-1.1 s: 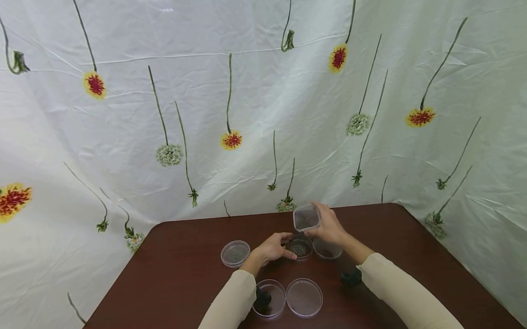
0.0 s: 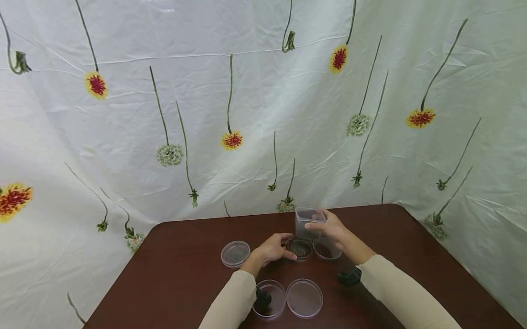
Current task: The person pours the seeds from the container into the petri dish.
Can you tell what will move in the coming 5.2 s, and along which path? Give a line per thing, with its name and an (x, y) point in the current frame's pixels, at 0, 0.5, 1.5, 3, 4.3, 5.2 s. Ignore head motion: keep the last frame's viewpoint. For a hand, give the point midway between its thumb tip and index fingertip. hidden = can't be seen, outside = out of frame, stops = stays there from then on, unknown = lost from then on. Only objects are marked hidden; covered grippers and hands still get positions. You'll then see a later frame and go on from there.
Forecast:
clear square plastic seed container: (310, 223) (312, 221) (349, 224) (373, 239) stops
right hand: (300, 216) (302, 214) (337, 218) (362, 233) (348, 206) (321, 213)

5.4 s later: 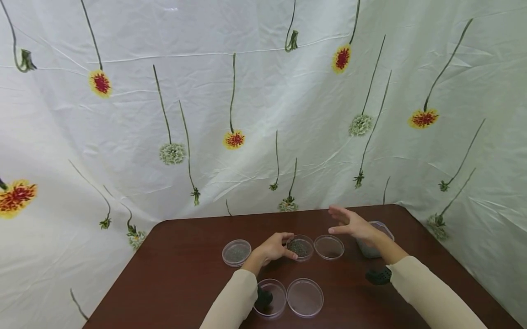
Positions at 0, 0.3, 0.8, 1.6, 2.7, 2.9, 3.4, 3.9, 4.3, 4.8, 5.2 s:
clear round petri dish lid: (329, 247) (329, 247) (329, 247) (327, 247) (321, 238) (317, 238) (307, 238) (299, 242) stops
right hand: (318, 217) (317, 225) (316, 239) (314, 244) (303, 233) (300, 235) (291, 236) (286, 241) stops

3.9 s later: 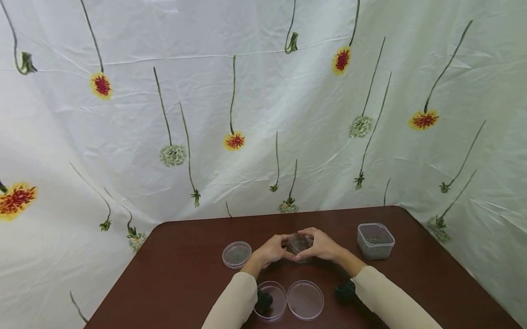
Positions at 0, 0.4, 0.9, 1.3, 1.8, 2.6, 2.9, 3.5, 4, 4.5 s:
left hand: (285, 246) (285, 247) (284, 246) (283, 246) (283, 246) (264, 236) (257, 246) (252, 282) (251, 297) (250, 299)
right hand: (286, 243) (290, 244) (288, 244) (288, 246) (288, 245) (298, 234) (310, 228) (340, 223) (366, 225) (372, 239)

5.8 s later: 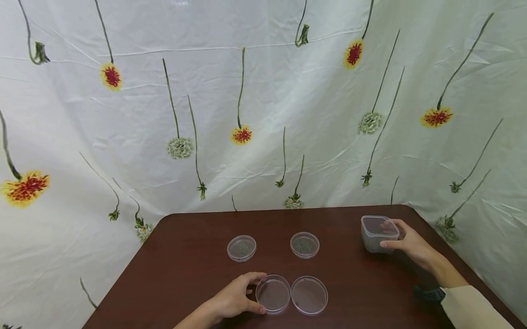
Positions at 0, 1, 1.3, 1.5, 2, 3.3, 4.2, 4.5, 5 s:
clear square plastic seed container: (380, 234) (354, 231) (349, 232) (344, 232) (329, 236) (296, 255) (290, 262) (288, 264) (285, 267)
right hand: (371, 231) (346, 229) (341, 230) (337, 231) (322, 236) (290, 254) (283, 262) (281, 263) (278, 264)

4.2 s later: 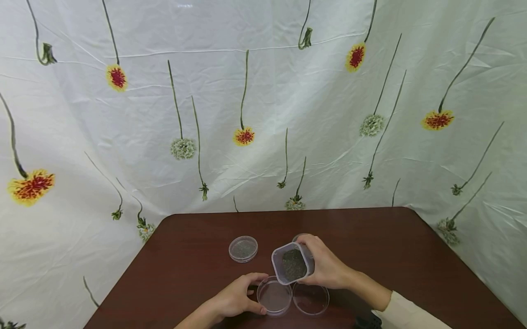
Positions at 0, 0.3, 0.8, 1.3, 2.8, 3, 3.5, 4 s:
clear square plastic seed container: (292, 262) (290, 264) (287, 267) (286, 268) (283, 272) stops
right hand: (285, 263) (283, 264) (280, 264) (280, 264) (276, 267) stops

